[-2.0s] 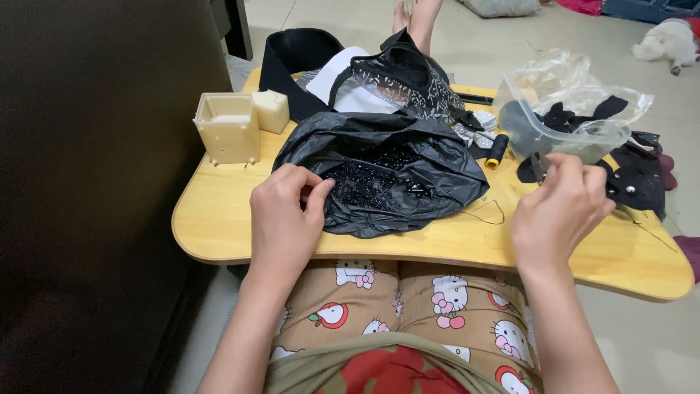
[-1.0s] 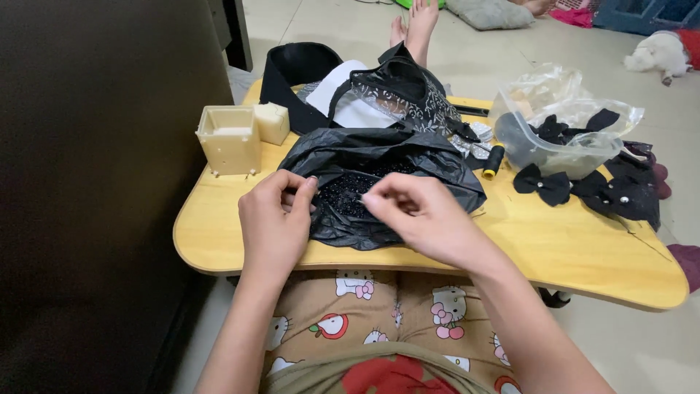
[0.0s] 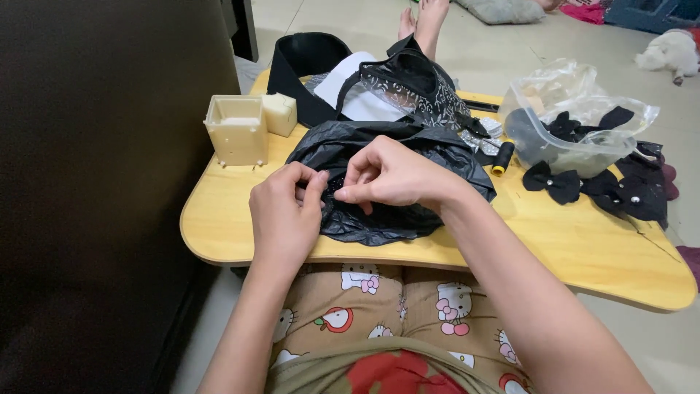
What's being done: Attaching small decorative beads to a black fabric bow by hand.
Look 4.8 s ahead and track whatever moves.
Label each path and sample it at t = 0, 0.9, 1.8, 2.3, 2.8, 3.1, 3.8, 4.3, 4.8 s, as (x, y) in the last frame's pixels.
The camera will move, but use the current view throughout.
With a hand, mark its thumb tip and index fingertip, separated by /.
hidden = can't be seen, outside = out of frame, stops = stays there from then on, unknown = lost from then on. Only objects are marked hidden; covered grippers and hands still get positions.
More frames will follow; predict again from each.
black fabric bow: hidden hidden (336, 226) (335, 219) (429, 154) (419, 151) (409, 181) (402, 188) (405, 188)
left hand: (320, 176)/(320, 190) (320, 174)/(322, 191) (322, 176)/(323, 190) (308, 171)/(311, 182) (295, 180)/(294, 189) (302, 177)/(274, 155) (404, 178)/(405, 173) (400, 179)/(404, 176) (397, 178)/(402, 175)
right hand: (345, 200)/(350, 204) (417, 173)/(408, 181) (337, 236)/(325, 216) (348, 215)/(342, 209) (445, 156)/(438, 141) (458, 161)/(445, 134) (445, 175)/(447, 146) (420, 185)/(422, 179) (443, 171)/(427, 181)

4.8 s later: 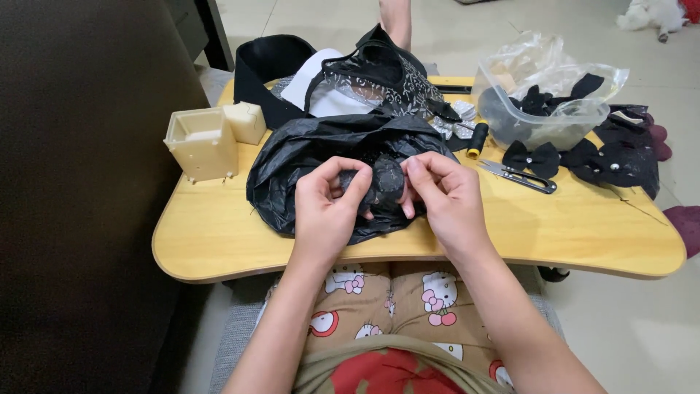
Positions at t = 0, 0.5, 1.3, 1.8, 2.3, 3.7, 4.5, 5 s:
right hand: (411, 161)/(397, 173) (389, 188)/(389, 184) (412, 162)/(398, 184) (410, 161)/(401, 184) (478, 145)/(472, 146) (386, 180)/(383, 187) (392, 176)/(384, 198) (392, 176)/(388, 203)

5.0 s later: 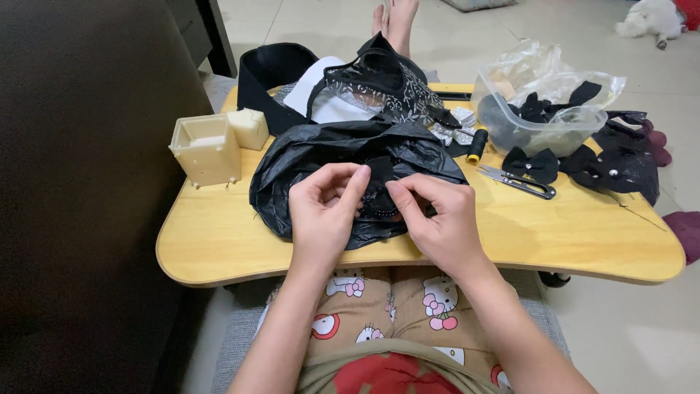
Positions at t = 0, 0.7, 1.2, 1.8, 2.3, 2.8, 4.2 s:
black fabric bow: (377, 188) (376, 188) (379, 188) (380, 184) (393, 178) (389, 175) (389, 172)
left hand: (365, 174)/(365, 170) (357, 169)/(363, 179) (368, 172)/(368, 178) (387, 182)/(378, 177) (400, 201)/(399, 204) (392, 194)/(394, 202) (399, 212)/(391, 196)
right hand: (394, 181)/(390, 207) (393, 180)/(391, 208) (396, 179)/(390, 207) (398, 177)/(392, 207) (414, 171)/(402, 199) stops

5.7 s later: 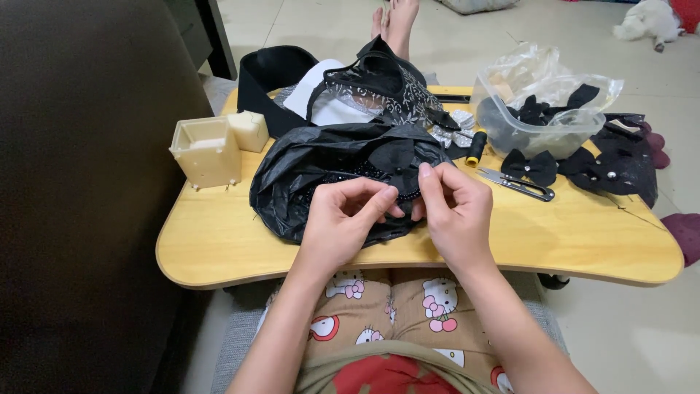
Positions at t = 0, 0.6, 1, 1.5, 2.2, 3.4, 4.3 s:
black fabric bow: (399, 170) (379, 195) (373, 171) (388, 167) (392, 176) (391, 177) (387, 178)
left hand: (393, 193)/(400, 197) (402, 207)/(390, 201) (395, 162)/(385, 165) (395, 162)/(395, 159) (404, 173)/(406, 168) (403, 178)/(405, 174) (401, 177)/(404, 174)
right hand: (427, 168)/(414, 201) (408, 179)/(402, 207) (423, 169)/(415, 148) (400, 184)/(398, 130) (397, 184)/(393, 144) (394, 183)/(396, 150) (393, 182)/(387, 153)

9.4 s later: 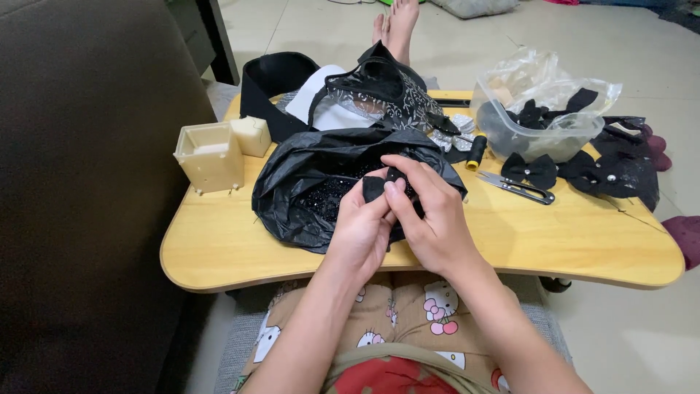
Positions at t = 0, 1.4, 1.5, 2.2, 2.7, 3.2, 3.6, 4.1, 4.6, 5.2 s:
black fabric bow: (385, 183) (387, 191) (388, 191) (389, 188) (387, 184) (387, 184) (378, 180) (374, 180) stops
left hand: (399, 178)/(399, 171) (412, 189)/(410, 180) (413, 190)/(410, 181) (408, 191)/(404, 181) (403, 184)/(401, 177) (397, 180)/(395, 177) (387, 179)/(386, 176) (388, 178)/(386, 172) (384, 178)/(383, 171) (378, 176)/(381, 169)
right hand: (392, 186)/(380, 161) (407, 179)/(387, 175) (406, 180)/(386, 175) (397, 182)/(385, 171) (391, 188)/(390, 153) (389, 190)/(392, 154) (390, 189)/(387, 156) (391, 187)/(387, 157) (384, 195)/(385, 161) (389, 193)/(384, 172)

